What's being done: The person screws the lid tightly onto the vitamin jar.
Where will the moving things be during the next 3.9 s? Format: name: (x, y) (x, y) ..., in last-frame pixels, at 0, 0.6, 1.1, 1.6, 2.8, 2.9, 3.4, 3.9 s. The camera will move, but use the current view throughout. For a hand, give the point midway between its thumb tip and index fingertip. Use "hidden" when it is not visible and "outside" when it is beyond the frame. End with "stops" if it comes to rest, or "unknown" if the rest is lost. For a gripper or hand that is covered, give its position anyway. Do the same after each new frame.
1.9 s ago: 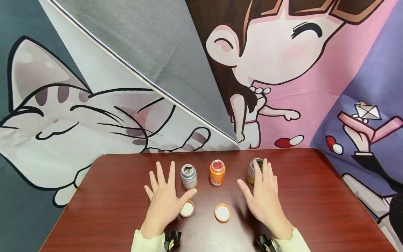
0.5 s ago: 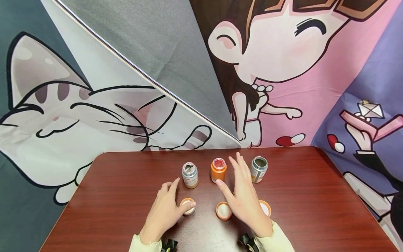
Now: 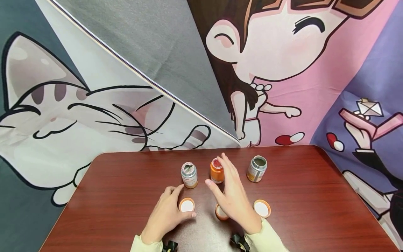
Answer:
gray jar lid with orange and white inside: (187, 206) (187, 206) (187, 206) (187, 206) (186, 206) (185, 205) (182, 203) (176, 197)
left hand: (189, 201) (190, 207) (189, 208) (189, 208) (188, 210) (188, 209) (184, 206) (178, 199)
right hand: (212, 169) (201, 169) (195, 169) (191, 169) (187, 170) stops

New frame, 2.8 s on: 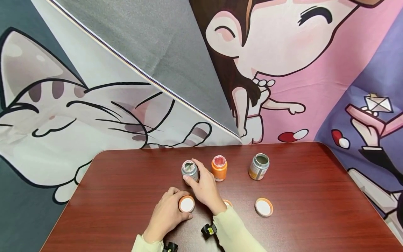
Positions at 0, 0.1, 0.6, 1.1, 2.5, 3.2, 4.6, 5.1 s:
gray jar lid with orange and white inside: (186, 204) (186, 204) (182, 201) (177, 196) (174, 172) (181, 167) (189, 166) (188, 166)
left hand: (189, 208) (189, 207) (185, 204) (179, 197) (174, 172) (181, 167) (192, 164) (191, 163)

